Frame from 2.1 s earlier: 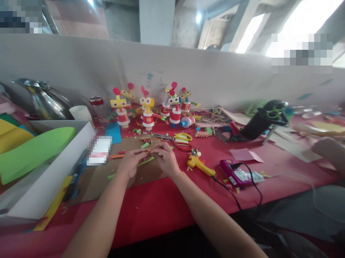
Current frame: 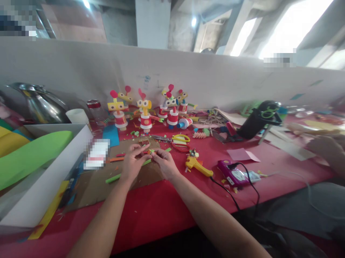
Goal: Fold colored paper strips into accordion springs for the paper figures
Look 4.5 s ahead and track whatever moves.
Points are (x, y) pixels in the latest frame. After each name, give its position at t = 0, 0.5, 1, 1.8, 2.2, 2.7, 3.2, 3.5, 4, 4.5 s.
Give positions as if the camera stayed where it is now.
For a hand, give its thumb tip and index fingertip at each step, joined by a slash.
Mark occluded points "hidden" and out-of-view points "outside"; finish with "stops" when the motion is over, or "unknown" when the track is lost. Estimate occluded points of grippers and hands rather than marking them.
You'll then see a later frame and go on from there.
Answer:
green and orange folded paper spring: (151, 151) (153, 153) (152, 152) (149, 154) (149, 157) (149, 159) (150, 155) stops
left hand: (151, 155)/(150, 145) (153, 155)/(155, 148) (153, 155)/(150, 145) (149, 154)/(150, 151) (149, 158)/(149, 154) (150, 160)/(149, 157) (152, 155)/(151, 152) (151, 155)/(151, 153) stops

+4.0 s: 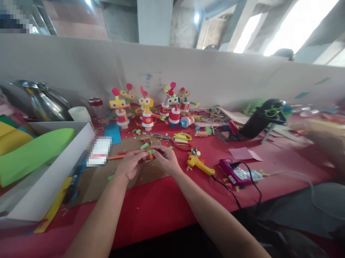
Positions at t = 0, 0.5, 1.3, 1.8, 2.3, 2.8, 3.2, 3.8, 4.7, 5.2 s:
green and orange folded paper spring: (150, 154) (149, 153) (151, 152) (150, 152) (149, 152) (150, 153) (150, 149) (144, 148) (149, 152) (152, 153)
yellow hot glue gun: (198, 163) (198, 163) (198, 163) (198, 163) (198, 163) (198, 163) (198, 163) (198, 163) (198, 159) (183, 165)
left hand: (149, 153)/(149, 152) (148, 152)/(149, 152) (153, 156)/(154, 148) (152, 155)/(153, 148) (152, 156)/(153, 149) (151, 155)/(152, 149) (151, 152)/(151, 146) (145, 149)/(144, 145) (148, 153)/(148, 145) (151, 155)/(152, 147)
right hand: (154, 151)/(150, 148) (151, 155)/(149, 153) (152, 151)/(153, 151) (151, 154)/(151, 149) (151, 154)/(150, 151) (151, 153)/(150, 152) (153, 151)/(154, 148) (151, 153)/(149, 149) (202, 166)/(200, 159) (181, 177)/(178, 181)

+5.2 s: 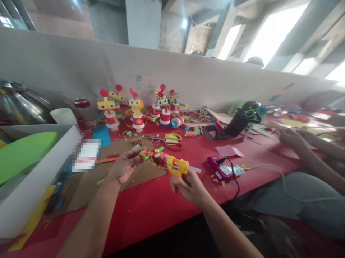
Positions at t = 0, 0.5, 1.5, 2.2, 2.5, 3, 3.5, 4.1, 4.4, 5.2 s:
green and orange folded paper spring: (143, 154) (142, 155) (141, 155) (137, 150) (139, 151) (139, 149) (144, 151) (146, 151) (145, 152) (128, 146)
yellow hot glue gun: (172, 164) (165, 165) (164, 168) (189, 156) stops
left hand: (142, 156)/(143, 148) (142, 156)/(143, 149) (140, 155)/(141, 148) (137, 151)/(136, 146) (140, 152)/(141, 147) (139, 151)/(137, 145) (144, 154)/(142, 148) (147, 154)/(143, 149) (145, 154)/(142, 150) (128, 147)/(125, 145)
right hand: (171, 175)/(169, 179) (163, 177)/(165, 182) (163, 179)/(165, 183) (191, 160)/(192, 158) (178, 157)/(174, 151) (140, 156)/(143, 149) (147, 154)/(145, 152) (147, 154)/(146, 151) (146, 155)/(144, 152) (170, 143)/(169, 138)

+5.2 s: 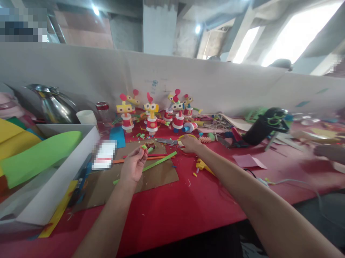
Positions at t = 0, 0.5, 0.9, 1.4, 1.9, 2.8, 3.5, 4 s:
green and orange folded paper spring: (144, 148) (141, 147) (144, 148) (144, 149) (147, 150) (151, 149) (156, 161) hidden
scissors with yellow and red handles: (179, 143) (179, 147) (169, 169) (169, 171) (170, 167) hidden (187, 142) (187, 142)
left hand: (144, 150)/(142, 147) (140, 150)/(138, 147) (142, 153)/(140, 148) (144, 153)/(142, 151) (145, 152)/(143, 150) (153, 153)/(151, 149) (157, 166)/(160, 161) (159, 171)/(161, 174)
right hand: (183, 148)/(182, 142) (182, 156)/(180, 142) (171, 179)/(168, 163) (171, 179)/(168, 163) (173, 174)/(169, 161) unknown

